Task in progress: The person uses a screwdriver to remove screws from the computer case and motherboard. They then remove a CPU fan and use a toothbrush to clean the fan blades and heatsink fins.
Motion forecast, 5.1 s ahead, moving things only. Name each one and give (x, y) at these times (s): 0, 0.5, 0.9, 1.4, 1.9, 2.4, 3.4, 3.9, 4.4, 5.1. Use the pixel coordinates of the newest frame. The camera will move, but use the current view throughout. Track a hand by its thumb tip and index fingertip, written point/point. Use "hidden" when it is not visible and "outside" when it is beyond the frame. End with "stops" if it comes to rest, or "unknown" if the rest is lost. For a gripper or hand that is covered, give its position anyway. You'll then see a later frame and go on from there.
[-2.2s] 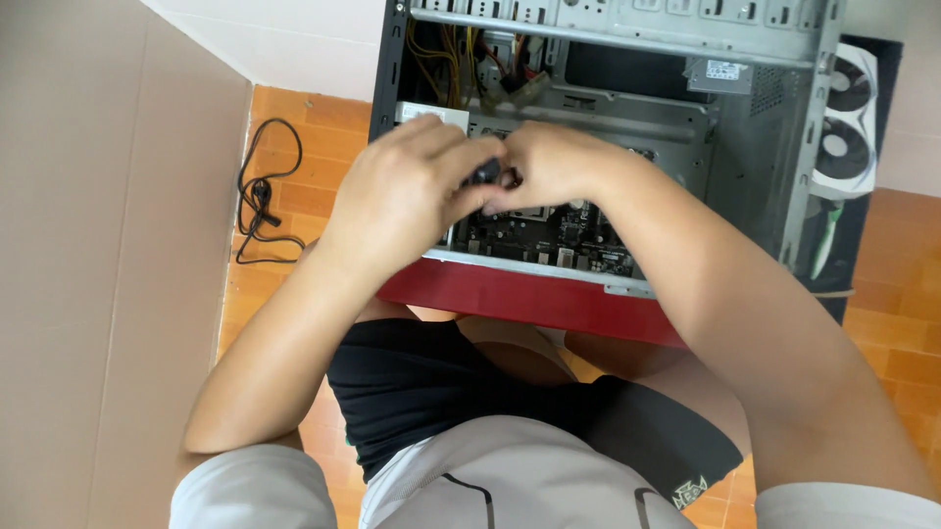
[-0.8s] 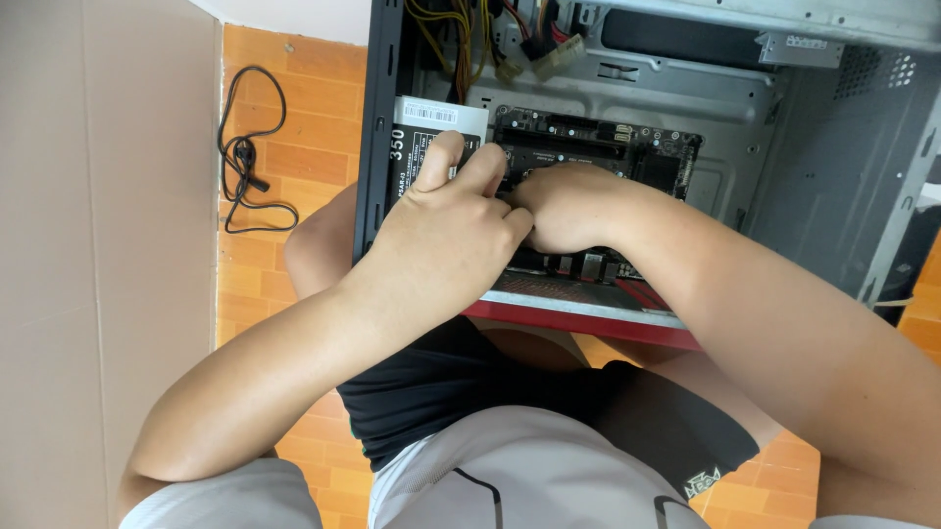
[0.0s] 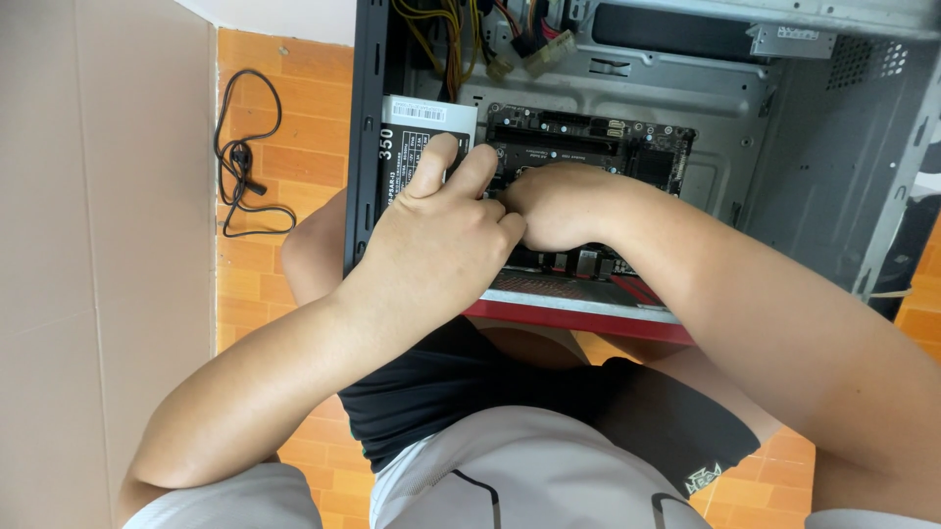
left hand: (478, 225)/(480, 243) (478, 223)/(478, 241) (486, 232)/(482, 247) (491, 243)/(479, 233) (493, 216)/(473, 227) (482, 211)/(476, 219) (488, 211)/(466, 207) (496, 223)/(473, 219) (498, 228)/(473, 224) (496, 233)/(483, 224)
right hand: (520, 224)/(532, 243) (528, 223)/(531, 242) (517, 229)/(519, 238) (505, 248)/(522, 233) (496, 254)/(510, 231) (499, 248)/(507, 225) (492, 244)/(498, 228) (492, 246)/(497, 224) (494, 236)/(498, 222) (488, 254)/(498, 229)

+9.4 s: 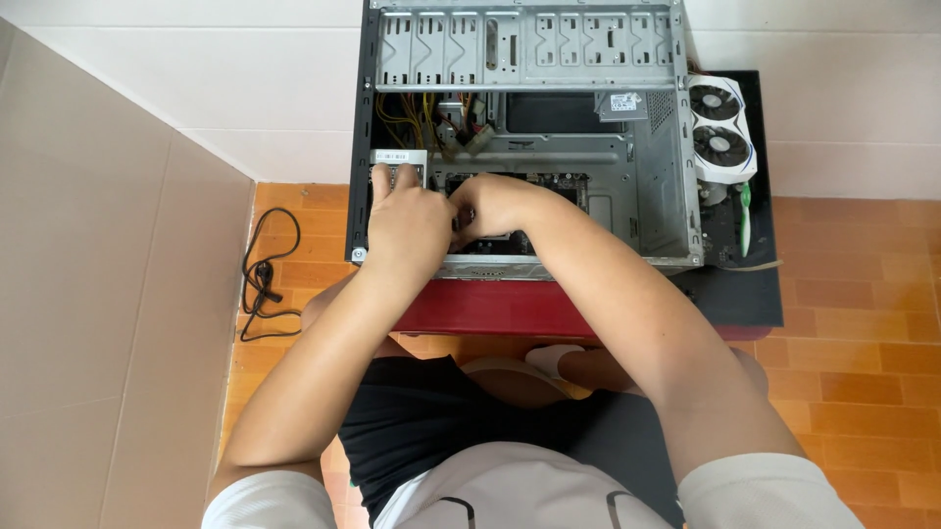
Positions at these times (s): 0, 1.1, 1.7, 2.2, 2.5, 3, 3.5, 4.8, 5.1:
left hand: (456, 222)/(432, 229) (447, 227)/(443, 234) (433, 227)/(428, 240) (442, 218)/(436, 230) (440, 222)/(433, 238) (445, 219)/(438, 236) (450, 226)/(462, 218) (456, 240)/(450, 237) (460, 235)/(458, 235)
right hand: (451, 248)/(456, 233) (455, 255)/(461, 237) (455, 247)/(466, 238) (458, 237)/(482, 232) (455, 238)/(481, 230) (464, 219)/(467, 223) (473, 167)/(471, 161) (483, 159)/(478, 165) (482, 161)/(478, 166)

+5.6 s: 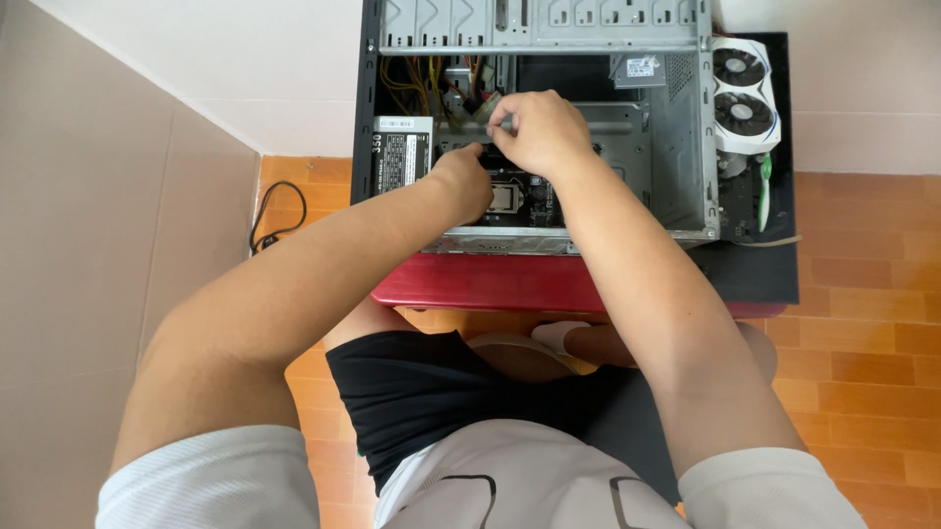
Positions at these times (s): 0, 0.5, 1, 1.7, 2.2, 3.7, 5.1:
black CPU cooler fan with blue label: (737, 178) (737, 178) (737, 178) (737, 178) (737, 178) (743, 176) (753, 17)
left hand: (462, 211)/(461, 207) (519, 166)/(495, 146) outside outside outside outside outside
right hand: (492, 128)/(490, 133) (565, 28)/(550, 51) (595, 29)/(580, 31) (630, 13)/(625, 20) (788, 101)/(801, 78) (719, 165)/(821, 113) outside

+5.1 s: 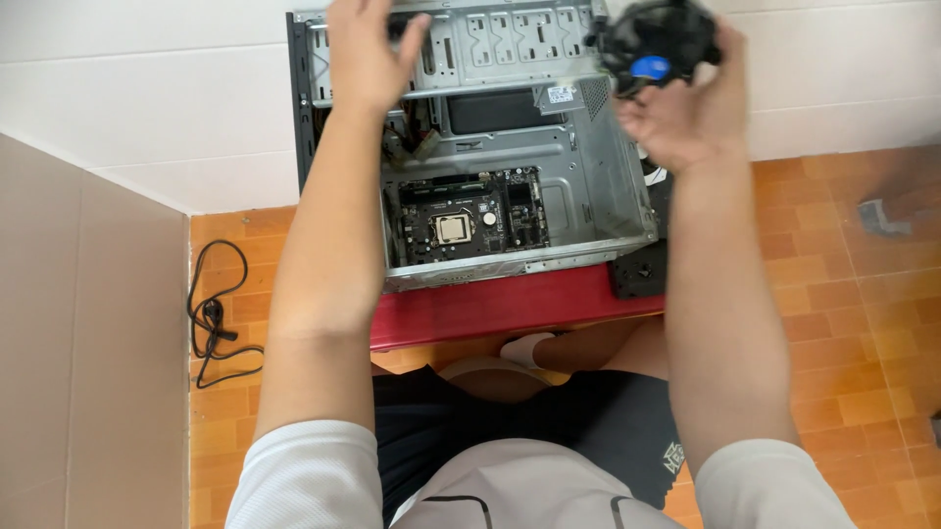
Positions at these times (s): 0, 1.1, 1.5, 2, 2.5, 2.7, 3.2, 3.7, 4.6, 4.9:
black CPU cooler fan with blue label: (654, 50) (543, 80) (520, 41) (499, 36) (490, 38) (491, 39) (492, 38) (487, 29) stops
green and white toothbrush: (687, 187) (687, 187) (687, 187) (681, 171) (701, 136) (742, 61) outside (577, 14) stops
left hand: (427, 15)/outside (524, 77)/(528, 72) (500, 33)/(506, 34) (482, 26)/(466, 35) (469, 17)/(462, 9) (469, 18)/(470, 6) (464, 9)/(476, 3) (461, 1)/(459, 11) (503, 63)/outside (498, 67)/outside
right hand: (707, 23)/(652, 29) (595, 38)/(522, 85) (687, 59)/(645, 70) (680, 180)/(692, 173) (708, 155)/(706, 159) (734, 92)/(726, 101) (546, 9)/outside (520, 59)/(551, 25) (527, 61)/(550, 46) (529, 46)/(548, 37)

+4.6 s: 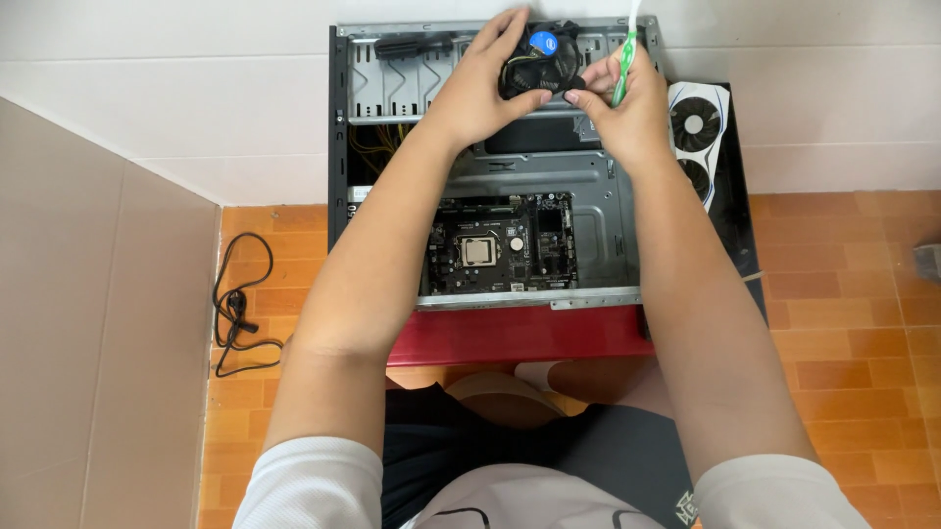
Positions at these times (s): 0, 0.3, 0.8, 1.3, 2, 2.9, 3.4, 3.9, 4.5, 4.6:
green and white toothbrush: (626, 56) (631, 53) (621, 48) (646, 55) (665, 23) (639, 51) (664, 49) (672, 42) (640, 51) (647, 52)
left hand: (547, 95)/(525, 6) (541, 99)/(530, 8) (530, 92)/(538, 44) (537, 94)/(545, 67) (537, 98)/(538, 71) (535, 95)/(528, 71) (535, 95)/(521, 70) (535, 95)/(520, 75) stops
right hand: (572, 94)/(598, 82) (576, 81)/(598, 73) (622, 46)/(623, 23) (626, 50)/(630, 41) (711, 10)/(666, 28) (661, 30)/(625, 58) (708, 21)/(654, 52) (720, 21)/(665, 46) (670, 24)/(627, 55) (677, 26)/(632, 56)

